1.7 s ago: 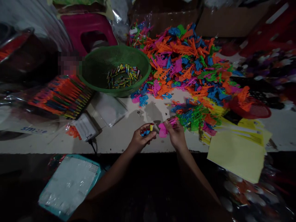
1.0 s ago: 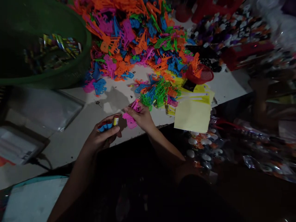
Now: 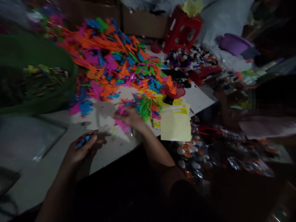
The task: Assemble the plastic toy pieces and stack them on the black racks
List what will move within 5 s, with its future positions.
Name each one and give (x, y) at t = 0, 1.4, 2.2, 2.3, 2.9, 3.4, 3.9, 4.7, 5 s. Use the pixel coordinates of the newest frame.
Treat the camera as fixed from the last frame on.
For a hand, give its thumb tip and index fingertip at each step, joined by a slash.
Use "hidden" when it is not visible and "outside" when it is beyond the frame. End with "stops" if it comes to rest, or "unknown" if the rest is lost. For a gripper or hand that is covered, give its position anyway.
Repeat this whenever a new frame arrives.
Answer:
bunch of small colorful cylinders: hidden (66, 136) (79, 136) (80, 136) (68, 134) (75, 133) (77, 137) (81, 134) (77, 132)
pink toy gun: hidden (82, 117) (93, 129) (95, 129) hidden hidden hidden hidden hidden
orange toy gun: hidden (41, 138) (41, 138) (41, 138) (41, 138) (61, 132) (36, 139) (47, 129) (60, 107)
right hand: (115, 116)/(122, 116) (89, 120)/(96, 126) (89, 123)/(97, 128) (90, 124)/(98, 128) (115, 102)/(124, 97) (99, 121)/(101, 119) (80, 133)/(85, 125) (89, 124)/(92, 124) (107, 105)/(113, 108)

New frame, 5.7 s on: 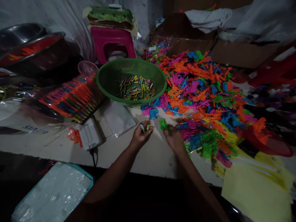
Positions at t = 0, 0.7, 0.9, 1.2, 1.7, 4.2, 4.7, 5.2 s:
bunch of small colorful cylinders: (145, 128) (145, 132) (145, 131) (149, 135) (148, 136) (151, 128) (151, 131) (151, 132)
green toy gun: (164, 125) (162, 127) (159, 129) (161, 140) (169, 134) hidden hidden hidden
blue toy gun: (154, 113) (154, 113) (154, 113) (154, 113) (154, 113) (166, 132) (162, 131) (161, 130)
left hand: (152, 131)/(149, 122) (155, 133)/(156, 127) (154, 132)/(155, 127) (156, 138)/(158, 134) (158, 138)/(157, 131) (153, 130)/(152, 125) (155, 133)/(156, 129) (154, 133)/(155, 130)
right hand: (164, 129)/(162, 126) (162, 130)/(163, 134) (158, 135)/(158, 133) (166, 143)/(163, 134) (168, 136)/(168, 140) (170, 128)/(166, 132) (163, 128)/(163, 132) (162, 128)/(163, 132)

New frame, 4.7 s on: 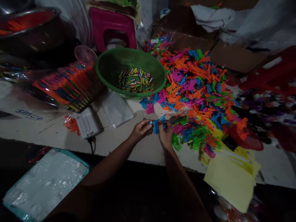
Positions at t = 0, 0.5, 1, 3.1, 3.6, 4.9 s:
handful of small colorful cylinders: hidden hidden hidden (155, 74) (153, 121) (151, 119)
left hand: (152, 125)/(152, 122) (151, 126)/(152, 123) (152, 128)/(154, 125) (163, 73)/(157, 77) (156, 123)/(155, 118) (155, 109)/(155, 112)
right hand: (160, 121)/(159, 125) (159, 121)/(159, 125) (157, 119)/(156, 123) (165, 115)/(161, 113) (160, 115)/(156, 113) (164, 115)/(162, 120)

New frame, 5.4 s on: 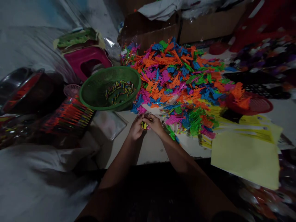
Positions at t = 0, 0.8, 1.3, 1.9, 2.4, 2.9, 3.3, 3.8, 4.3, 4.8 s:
handful of small colorful cylinders: (144, 125) (147, 127) (148, 131) (146, 129) (143, 133) (142, 130) (142, 129) (143, 132) (123, 132) (139, 130)
left hand: (145, 115)/(145, 115) (143, 113)/(149, 118) (141, 112)/(152, 117) (140, 121)/(148, 128) (144, 125)/(148, 127) (146, 131)/(147, 128) (146, 126)/(145, 125) (148, 131)/(149, 130) (131, 132)/(128, 128) (146, 131)/(143, 127)
right hand: (144, 118)/(147, 120) (144, 120)/(145, 120) (145, 125)/(145, 123) (143, 127)/(142, 124) (142, 135)/(141, 131) (154, 124)/(152, 125) (154, 125)/(150, 123) (150, 128)/(151, 125) (141, 134)/(141, 130) (148, 134)/(146, 132)

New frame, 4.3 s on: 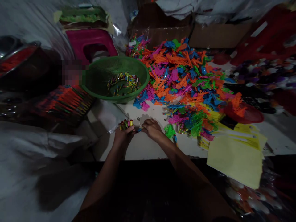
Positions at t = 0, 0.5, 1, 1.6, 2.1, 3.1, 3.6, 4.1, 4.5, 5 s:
handful of small colorful cylinders: (126, 125) (143, 125) (131, 123) (149, 126) (150, 126) (147, 124) (142, 119) (143, 121) (144, 123) hidden
pink toy gun: (145, 106) (145, 106) (147, 108) (164, 119) (165, 119) hidden hidden hidden hidden hidden
orange toy gun: hidden hidden hidden hidden hidden hidden hidden (157, 115) (157, 119) (157, 127)
blue toy gun: hidden hidden hidden hidden hidden (207, 97) (151, 101) (162, 113) (151, 128) (151, 128)
orange toy gun: hidden hidden hidden hidden hidden hidden (145, 106) (137, 119) stops
left hand: (135, 126)/(132, 122) (152, 126)/(148, 123) (140, 125)/(135, 121) (157, 127)/(156, 124) (156, 128)/(156, 125) (155, 124)/(152, 122) (149, 119)/(145, 114) unknown
right hand: (143, 130)/(143, 125) (151, 131)/(148, 128) (147, 110)/(147, 108) (162, 121)/(159, 124) (161, 120)/(158, 125) (198, 100)/(206, 95) (149, 106)/(155, 100) (164, 118)/(161, 110) (164, 120)/(161, 115) (152, 128)/(157, 121)

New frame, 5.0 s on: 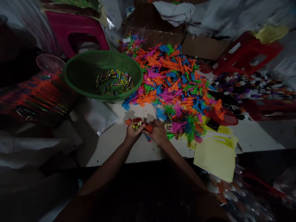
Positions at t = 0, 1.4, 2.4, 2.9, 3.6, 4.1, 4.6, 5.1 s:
handful of small colorful cylinders: hidden (143, 129) (138, 124) (138, 125) (143, 130) (146, 134) (131, 122) (138, 127)
orange toy gun: (148, 128) (156, 125) hidden hidden hidden hidden hidden hidden
blue toy gun: (148, 136) (148, 136) (154, 123) (146, 126) (155, 128) (156, 131) hidden hidden
orange toy gun: (129, 122) (129, 122) (129, 122) (129, 122) (129, 122) (129, 122) (140, 125) (146, 125)
right hand: (144, 129)/(149, 123) (154, 123)/(153, 126) (151, 127)/(152, 126) (151, 128)/(152, 121) (152, 124)/(154, 128) (154, 125)/(157, 130) (138, 127)/(141, 125) (146, 132)/(147, 128)

